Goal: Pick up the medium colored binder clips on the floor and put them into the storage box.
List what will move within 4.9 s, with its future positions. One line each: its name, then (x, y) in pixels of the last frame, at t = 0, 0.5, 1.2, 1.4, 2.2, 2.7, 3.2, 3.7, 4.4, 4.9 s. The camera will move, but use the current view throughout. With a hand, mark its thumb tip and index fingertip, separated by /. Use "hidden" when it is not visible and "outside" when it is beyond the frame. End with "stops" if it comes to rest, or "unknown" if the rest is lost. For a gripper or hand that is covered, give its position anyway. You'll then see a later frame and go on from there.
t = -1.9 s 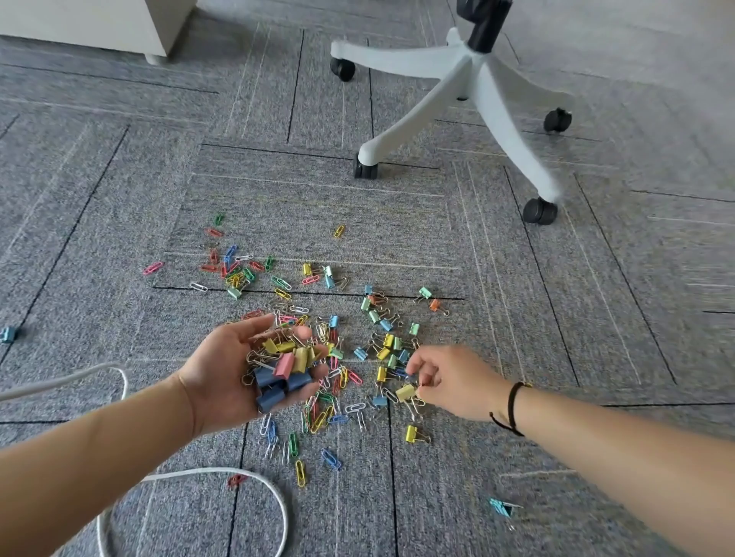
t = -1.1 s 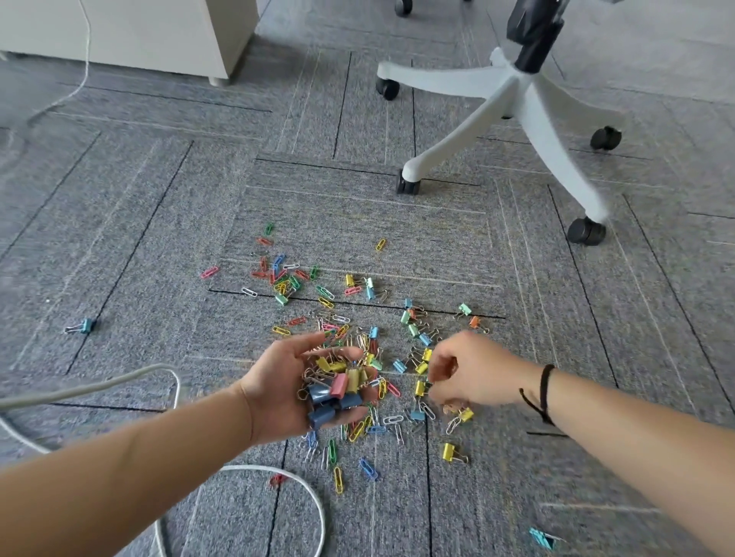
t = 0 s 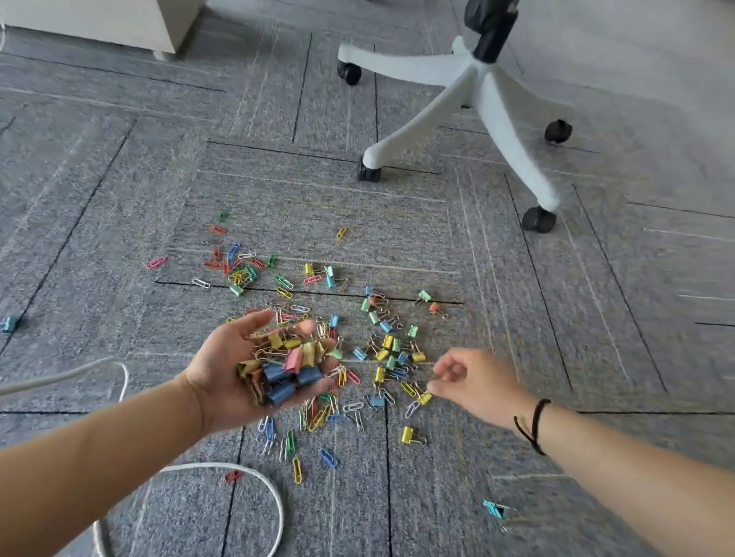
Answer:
bunch of medium colored binder clips: (283, 365) (285, 374) (287, 378) (297, 384) (294, 384) (297, 383) (315, 382) (345, 383) (319, 381) (296, 371)
pale yellow binder clip: (249, 368) (249, 376) (253, 379) (265, 384) (258, 384) (261, 386) (281, 385) (304, 388) (279, 388) (257, 378)
yellow binder clip: (425, 399) (433, 392) (420, 426) (416, 437) (399, 395) hidden hidden hidden hidden hidden
yellow binder clip: (408, 434) (408, 434) (411, 437) (401, 428) (385, 398) hidden hidden hidden hidden hidden
teal binder clip: (494, 509) (494, 509) (494, 509) (494, 509) (494, 509) (494, 509) (494, 509) (490, 480) (290, 360) (267, 352)
left hand: (279, 315)/(316, 336) (286, 321)/(320, 342) (290, 324)/(323, 344) (300, 329)/(333, 350) (297, 327)/(332, 354) (303, 331)/(338, 358) (322, 334)/(359, 349) (347, 336)/(387, 347) (323, 333)/(360, 350) (302, 327)/(340, 330)
right hand: (427, 387)/(436, 378) (427, 399)/(427, 387) (402, 439)/(409, 436) (407, 433)/(399, 421) (389, 409)/(390, 404) (317, 345)/(313, 323) (465, 456)/(480, 438) (477, 487)/(485, 481) (371, 331)/(379, 310) (414, 369)/(423, 352)

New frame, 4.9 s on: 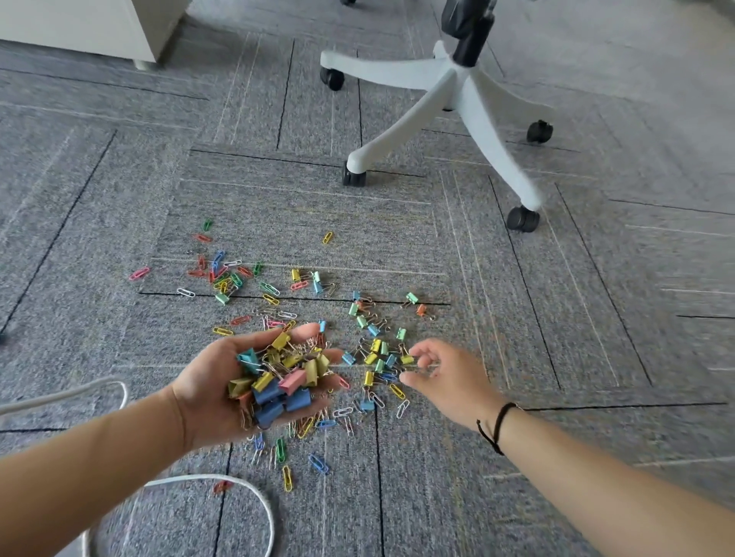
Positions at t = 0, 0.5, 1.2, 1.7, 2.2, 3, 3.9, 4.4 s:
bunch of medium colored binder clips: (279, 378) (269, 384) (261, 380) (265, 381) (268, 382) (268, 381) (294, 335) outside
pale yellow binder clip: (240, 387) (231, 389) (217, 386) (221, 387) (223, 387) (225, 385) (247, 342) hidden
teal binder clip: (249, 361) (242, 362) (227, 357) (231, 358) (233, 357) (231, 356) (245, 304) hidden
small yellow binder clip: (407, 359) (405, 351) (379, 348) (370, 352) (366, 344) (379, 337) hidden hidden
left hand: (285, 334)/(323, 335) (279, 335)/(316, 333) (262, 331)/(301, 332) (266, 331)/(308, 333) (266, 329)/(309, 333) (266, 331)/(308, 334) (282, 280)/(319, 281) unknown
right hand: (400, 372)/(409, 354) (404, 354)/(403, 349) (366, 360)/(364, 338) (369, 362)/(368, 345) (357, 358)/(360, 331) (367, 354)/(371, 336) (286, 217)/(296, 222) unknown

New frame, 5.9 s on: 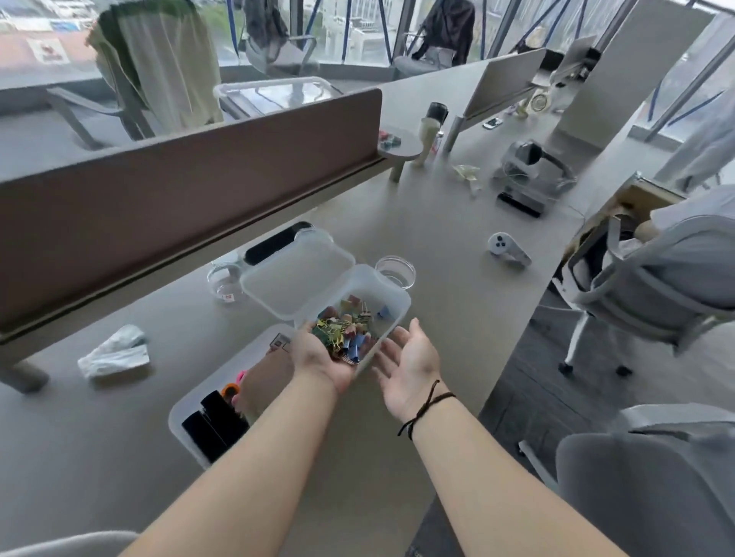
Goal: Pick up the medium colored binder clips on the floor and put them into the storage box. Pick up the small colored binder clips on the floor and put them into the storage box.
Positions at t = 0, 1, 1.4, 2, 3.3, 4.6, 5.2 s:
left hand: (314, 321)/(347, 313) (435, 403)/(456, 413) outside outside outside outside outside
right hand: (410, 320)/(383, 325) (559, 487)/(535, 482) outside outside outside outside outside

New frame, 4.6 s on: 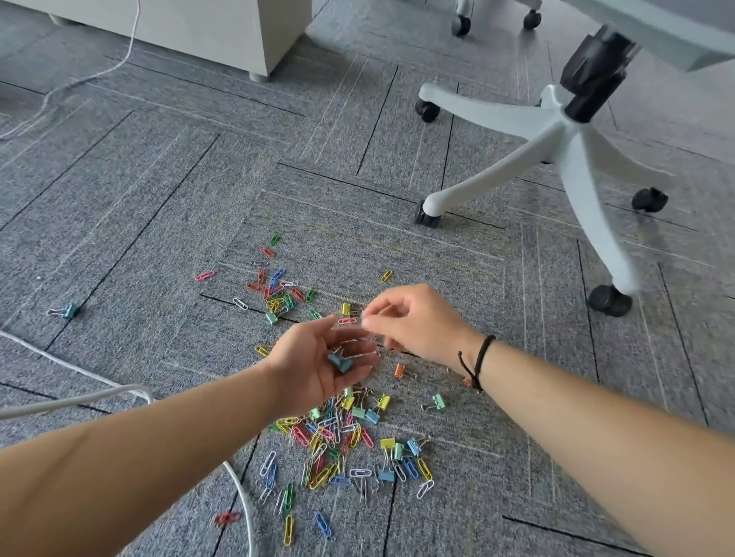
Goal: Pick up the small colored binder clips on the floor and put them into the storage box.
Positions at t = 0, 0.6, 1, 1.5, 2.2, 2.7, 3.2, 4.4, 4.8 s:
bunch of small colored binder clips: (340, 361) (338, 371) (343, 371) (339, 373) (342, 377) (339, 379) (332, 374) (320, 368) (312, 364)
small orange binder clip: (467, 381) (467, 381) (467, 381) (467, 381) (467, 381) (467, 381) (467, 381) (308, 374) (302, 370)
small green binder clip: hidden (463, 364) (436, 376) (428, 390) hidden hidden (332, 367) hidden hidden
small green binder clip: (438, 401) (438, 401) (435, 409) (432, 419) hidden hidden (337, 386) (326, 379) (318, 375)
small yellow binder clip: (384, 402) (384, 402) (384, 402) (384, 402) (384, 402) (384, 402) (384, 402) (384, 402) (385, 383)
left hand: (334, 322)/(364, 340) (339, 326)/(365, 352) (342, 322)/(372, 352) (338, 320)/(368, 354) (342, 320)/(371, 358) (340, 321)/(370, 361) (334, 343)/(364, 364) (316, 320)/(351, 351) (306, 315)/(343, 345)
right hand: (364, 324)/(364, 323) (446, 411)/(459, 349) (415, 405)/(427, 368) (412, 417)/(418, 388) (435, 392)/(426, 387) (425, 379)/(419, 375) (400, 347)/(407, 342) (376, 420)/(382, 353) (358, 418)/(368, 384)

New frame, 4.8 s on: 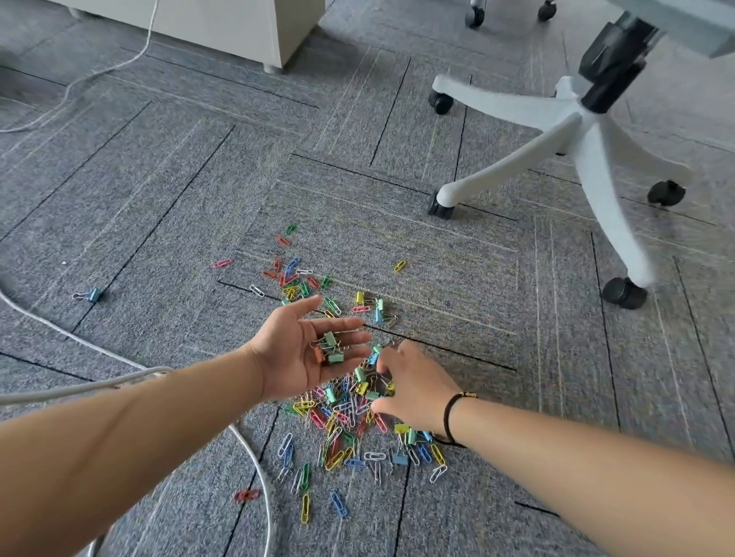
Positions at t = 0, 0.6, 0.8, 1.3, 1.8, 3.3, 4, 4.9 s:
bunch of small colored binder clips: (328, 349) (333, 356) (335, 356) (321, 349) (317, 344) (321, 350) (308, 344) (311, 343)
small orange binder clip: (411, 362) (411, 368) (386, 360) (316, 338) (311, 333) (316, 339) hidden hidden
small yellow binder clip: (399, 370) (401, 341) (402, 330) (308, 357) (304, 351) (309, 357) (293, 356) (299, 355)
small blue binder clip: hidden hidden hidden (372, 357) (373, 358) (404, 347) (306, 326) (309, 325)
left hand: (323, 301)/(358, 331) (325, 305)/(359, 338) (327, 305)/(363, 339) (323, 309)/(357, 330) (314, 297)/(350, 323) (310, 290)/(354, 330) (305, 317)/(335, 329) (306, 309)/(341, 329)
right hand: (372, 402)/(382, 371) (410, 370)/(406, 376) (396, 344)/(389, 340) (390, 323)/(390, 314) (367, 373)/(367, 346) (407, 353)/(404, 347) (393, 324)/(391, 290) (386, 320)/(393, 313)

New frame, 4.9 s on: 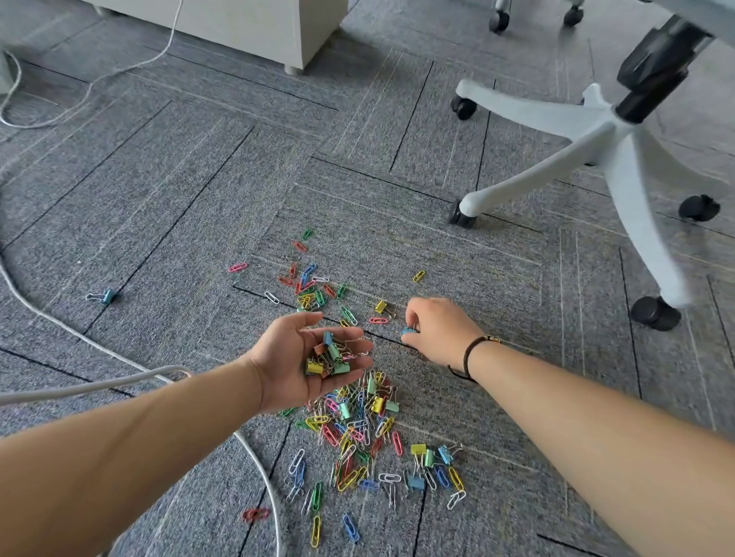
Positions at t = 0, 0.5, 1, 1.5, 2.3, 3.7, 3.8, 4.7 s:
bunch of small colored binder clips: (327, 356) (327, 356) (344, 360) (341, 359) (310, 345) (323, 354) (322, 358) (314, 359)
small yellow binder clip: (315, 368) (315, 366) (331, 371) (328, 365) (297, 354) hidden hidden hidden
small blue binder clip: (327, 338) (327, 338) (345, 343) (330, 336) (307, 325) hidden hidden hidden
small blue binder clip: (409, 331) (424, 315) (387, 343) (344, 376) (310, 364) (325, 375) (324, 379) (312, 382)
small mint green binder clip: (398, 318) (398, 318) (431, 359) hidden hidden hidden hidden hidden
small yellow binder clip: (378, 404) (378, 404) (378, 404) (378, 404) (378, 404) (391, 391) (403, 386) (314, 343)
left hand: (323, 320)/(359, 342) (325, 320)/(361, 341) (341, 323)/(374, 347) (342, 318)/(370, 337) (307, 319)/(339, 327) (321, 321)/(354, 334) (322, 324)/(355, 339) (318, 329)/(346, 340)
right hand: (405, 333)/(412, 326) (421, 323)/(422, 318) (423, 367)/(423, 353) (341, 351)/(346, 333) (379, 304)/(381, 300) (393, 405)/(386, 389) (403, 404)/(397, 385) (371, 397)/(369, 383)

